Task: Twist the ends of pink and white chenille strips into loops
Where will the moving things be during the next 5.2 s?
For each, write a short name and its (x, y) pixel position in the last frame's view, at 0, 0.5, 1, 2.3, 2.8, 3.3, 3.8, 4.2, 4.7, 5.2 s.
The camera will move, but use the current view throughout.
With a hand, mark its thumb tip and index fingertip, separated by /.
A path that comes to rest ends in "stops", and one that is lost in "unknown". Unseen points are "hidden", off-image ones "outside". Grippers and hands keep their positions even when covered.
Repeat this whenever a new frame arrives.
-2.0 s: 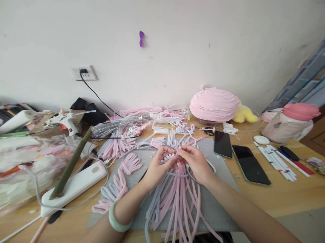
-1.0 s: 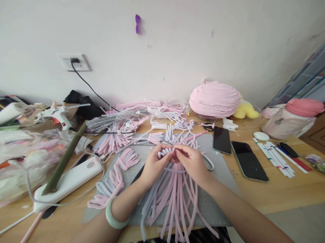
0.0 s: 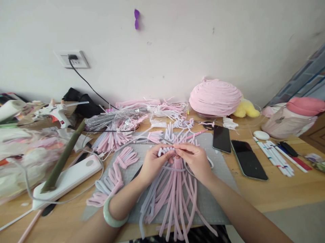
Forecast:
small pink and white chenille piece: (167, 151) (171, 144) (173, 147) (173, 150) (170, 147) (171, 148) (175, 151) (175, 152) (173, 156) (172, 159)
left hand: (175, 151)/(174, 150) (168, 145)/(166, 143) (173, 150)/(170, 148) (172, 152)/(171, 149) (169, 149)/(167, 146) (170, 151)/(171, 145) (173, 157)/(176, 147) (172, 156)/(177, 151) (173, 156)/(172, 156) (173, 155)/(170, 156)
right hand: (176, 150)/(172, 148) (179, 145)/(179, 146) (177, 149)/(178, 149) (177, 149)/(172, 145) (177, 148)/(176, 146) (179, 147)/(179, 145) (180, 147)/(181, 146) (179, 149)/(179, 148) (176, 157)/(178, 155) (175, 161)/(171, 154)

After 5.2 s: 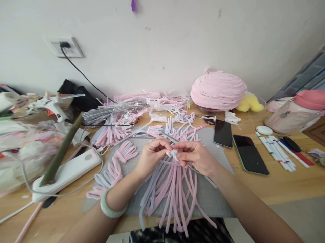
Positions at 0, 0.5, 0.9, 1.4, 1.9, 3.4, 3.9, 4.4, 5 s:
small pink and white chenille piece: (173, 154) (172, 157) (171, 159) (173, 157) (174, 157) (174, 148) (172, 151) (173, 149) (174, 146)
left hand: (174, 150)/(170, 151) (175, 154)/(167, 152) (176, 157)/(168, 154) (175, 154)/(172, 154) (175, 154)/(173, 156) (171, 152)/(174, 150) (173, 149)/(173, 154) (173, 151)/(175, 156) (178, 150)/(177, 155)
right hand: (176, 156)/(171, 149) (174, 162)/(171, 154) (173, 163)/(173, 158) (173, 159)/(177, 159) (174, 157)/(178, 158) (176, 148)/(175, 147) (174, 151)/(174, 151) (176, 150)/(175, 150) (177, 147)/(175, 145)

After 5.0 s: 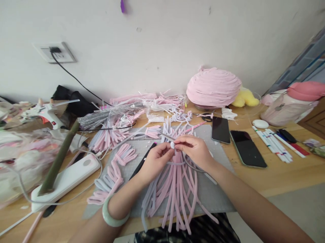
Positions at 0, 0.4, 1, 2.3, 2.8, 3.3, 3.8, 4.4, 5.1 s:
left hand: (176, 149)/(175, 154) (178, 151)/(177, 157) (172, 151)/(172, 148) (175, 153)/(172, 145) (174, 150)/(171, 145) (173, 147)/(172, 143) (171, 150)/(177, 143) (172, 146)/(172, 145) (173, 148)/(172, 147)
right hand: (175, 146)/(173, 144) (176, 148)/(175, 148) (176, 149)/(178, 151) (175, 147)/(176, 150) (177, 150)/(175, 149) (178, 149)/(171, 147) (176, 147)/(173, 148) (176, 147)/(173, 149) (178, 151)/(176, 153)

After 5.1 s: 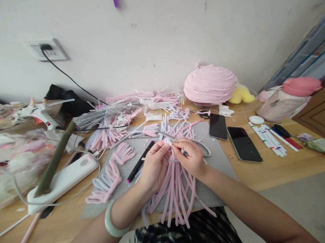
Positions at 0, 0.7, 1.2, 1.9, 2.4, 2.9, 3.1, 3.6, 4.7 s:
small pink and white chenille piece: (169, 142) (169, 142) (170, 147) (172, 148) (170, 144) stops
left hand: (170, 145)/(169, 144) (165, 148)/(169, 146) (169, 147)/(169, 152) (172, 147)/(170, 153) (171, 145)/(171, 147) (171, 147)/(170, 147) (171, 147)/(169, 148) (171, 144)/(168, 143) (171, 145)/(169, 148)

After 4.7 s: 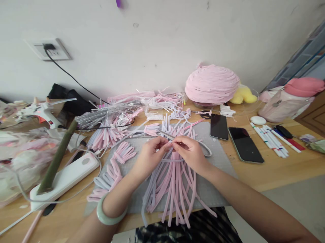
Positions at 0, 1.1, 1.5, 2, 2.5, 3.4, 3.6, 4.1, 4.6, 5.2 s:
left hand: (172, 145)/(170, 148) (169, 145)/(167, 149) (169, 143)/(168, 146) (166, 149)/(168, 154) (169, 144)/(168, 149) (174, 147)/(170, 152) (172, 146)/(170, 150) (172, 143)/(170, 150) stops

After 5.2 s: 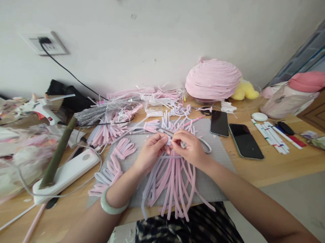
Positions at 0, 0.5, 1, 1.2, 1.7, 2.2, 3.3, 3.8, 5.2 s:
small pink and white chenille piece: (169, 140) (169, 141) (167, 138) (168, 138) (167, 138) (168, 141) (166, 162) (171, 137) (173, 141)
left hand: (170, 137)/(170, 142) (170, 142)/(169, 144) (168, 139)/(167, 140) (169, 138)/(168, 142) (168, 138)/(167, 140) (166, 139)/(167, 141) (160, 133)/(160, 131) (170, 141)/(170, 142) (172, 142)/(171, 142)
right hand: (174, 142)/(173, 147) (174, 143)/(175, 150) (170, 140)/(172, 146) (171, 141)/(172, 145) (170, 140)/(171, 143) (170, 140)/(171, 144) (166, 165)/(165, 160) (172, 137)/(172, 136) (171, 139)/(172, 140)

